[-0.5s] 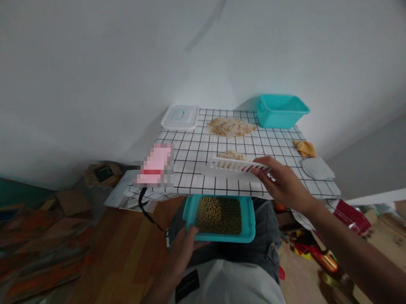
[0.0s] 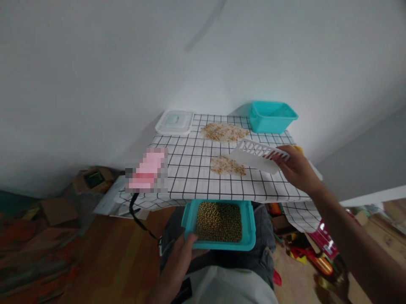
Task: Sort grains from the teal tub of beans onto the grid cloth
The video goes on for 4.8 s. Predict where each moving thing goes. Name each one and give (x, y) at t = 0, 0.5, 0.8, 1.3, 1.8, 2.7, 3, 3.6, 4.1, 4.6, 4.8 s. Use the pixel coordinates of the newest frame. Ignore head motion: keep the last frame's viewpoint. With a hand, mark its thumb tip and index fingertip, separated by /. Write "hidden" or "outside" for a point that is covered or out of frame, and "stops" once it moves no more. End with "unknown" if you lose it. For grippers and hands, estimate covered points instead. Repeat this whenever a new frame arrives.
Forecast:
white slotted plastic scraper: (259, 156) (238, 157) (229, 162) (227, 168) (222, 189) (245, 179) (231, 161) (235, 147) (237, 156) (239, 165) (241, 163)
right hand: (275, 158)/(272, 152) (255, 159)/(251, 154) (245, 161)/(241, 157) (243, 171)/(239, 166) (242, 188)/(235, 184) (264, 181)/(260, 174) (247, 161)/(243, 156) (248, 145)/(246, 142) (253, 155)/(250, 150) (257, 165)/(253, 160) (258, 166)/(255, 161)

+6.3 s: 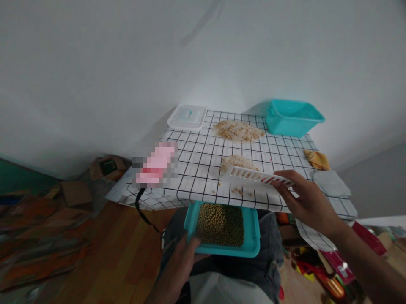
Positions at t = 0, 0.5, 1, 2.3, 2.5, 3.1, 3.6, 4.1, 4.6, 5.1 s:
white slotted plastic scraper: (256, 180) (270, 181) (267, 180) (270, 181) (268, 181) (275, 173) (280, 178) (267, 185) (252, 178) (237, 193)
teal tub of beans: (222, 228) (223, 228) (221, 227) (222, 228) (222, 228) (221, 228) (223, 230) (234, 232) (227, 228) (217, 224)
left hand: (201, 237)/(204, 237) (203, 237)/(206, 234) (201, 236)/(204, 234) (200, 238)/(203, 239) (201, 237)/(203, 241) (201, 237)/(204, 239) (205, 240)/(206, 242) (212, 239)/(216, 236) (207, 237)/(211, 236) (196, 234)/(201, 233)
right hand: (277, 187)/(273, 178) (292, 187)/(289, 177) (288, 182)/(283, 175) (291, 183)/(284, 174) (289, 181)/(283, 174) (296, 174)/(289, 167) (301, 184)/(296, 173) (288, 192)/(284, 181) (272, 188)/(268, 179) (258, 200)/(252, 192)

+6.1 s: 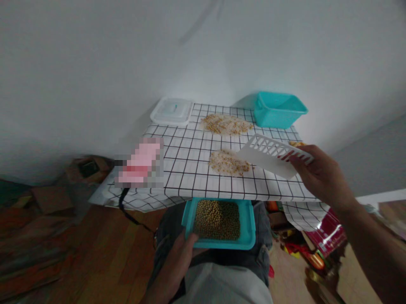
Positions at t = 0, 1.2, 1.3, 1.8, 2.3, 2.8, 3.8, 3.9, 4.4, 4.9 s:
white slotted plastic scraper: (273, 155) (283, 165) (283, 166) (299, 176) (296, 181) (289, 184) (290, 176) (289, 177) (284, 175) (275, 178)
teal tub of beans: (219, 223) (232, 225) (233, 225) (236, 225) (237, 226) (236, 225) (235, 224) (235, 224) (230, 221) (229, 221)
left hand: (199, 233)/(202, 232) (211, 234)/(215, 231) (212, 233)/(216, 230) (217, 234)/(220, 230) (218, 234)/(221, 229) (217, 233)/(220, 230) (216, 233)/(219, 227) (215, 232)/(219, 227) (210, 229)/(215, 225) (209, 229)/(214, 226)
right hand: (292, 160)/(290, 154) (302, 170)/(299, 164) (302, 172)/(299, 165) (323, 183)/(318, 178) (317, 187)/(313, 183) (310, 193)/(308, 183) (312, 183)/(310, 177) (309, 182)/(306, 176) (304, 185)/(302, 177) (296, 185)/(292, 177)

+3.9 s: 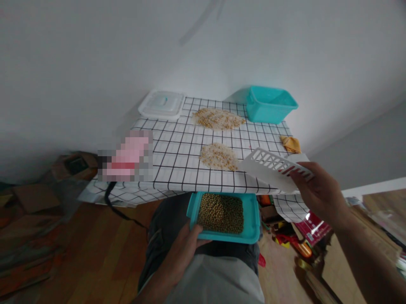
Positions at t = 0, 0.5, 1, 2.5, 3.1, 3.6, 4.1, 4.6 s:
white slotted plastic scraper: (275, 169) (271, 168) (262, 171) (269, 162) (256, 163) (261, 171) (264, 175) (261, 182)
teal tub of beans: (223, 216) (219, 214) (218, 213) (216, 212) stops
left hand: (204, 225)/(208, 220) (199, 222)/(205, 218) (198, 222)/(204, 218) (196, 221)/(201, 218) stops
right hand: (293, 174)/(291, 168) (289, 176)/(288, 169) (281, 177)/(278, 169) (286, 167)/(284, 160) (274, 168)/(271, 162) (279, 179)/(277, 170) (282, 182)/(280, 174) (281, 190)/(279, 181)

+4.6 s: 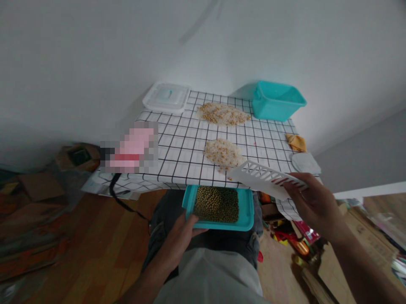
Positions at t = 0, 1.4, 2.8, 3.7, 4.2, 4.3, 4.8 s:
white slotted plastic scraper: (266, 179) (246, 176) (245, 150) (251, 160) (251, 173) (247, 176) (243, 159)
small pile of pale mixed grains: (223, 154) (223, 154) (216, 153) stops
right hand: (287, 188)/(285, 179) (267, 181)/(263, 174) (262, 153)/(261, 146) (270, 167)/(269, 159) (270, 179)/(268, 172) (266, 182)/(263, 175) (261, 163)/(260, 157)

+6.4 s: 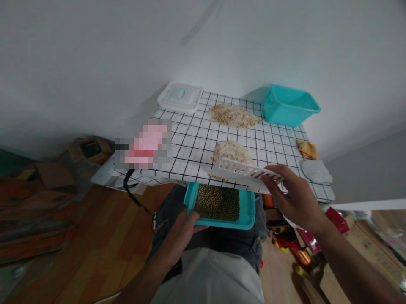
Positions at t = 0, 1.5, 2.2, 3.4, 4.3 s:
white slotted plastic scraper: (244, 173) (245, 138) (220, 131) (194, 149) (217, 167)
teal tub of beans: (219, 205) (213, 206) (203, 204) (196, 203) (208, 204)
small pile of pale mixed grains: (232, 154) (214, 142) (242, 151) (222, 140) (222, 140)
left hand: (201, 213)/(205, 211) (192, 213)/(196, 209) (182, 213)/(185, 208) (175, 211)/(178, 207) (188, 211)/(191, 209)
right hand: (267, 180)/(261, 174) (261, 137)/(259, 133) (238, 131)/(235, 127) (219, 151)/(213, 148) (243, 174)/(236, 166)

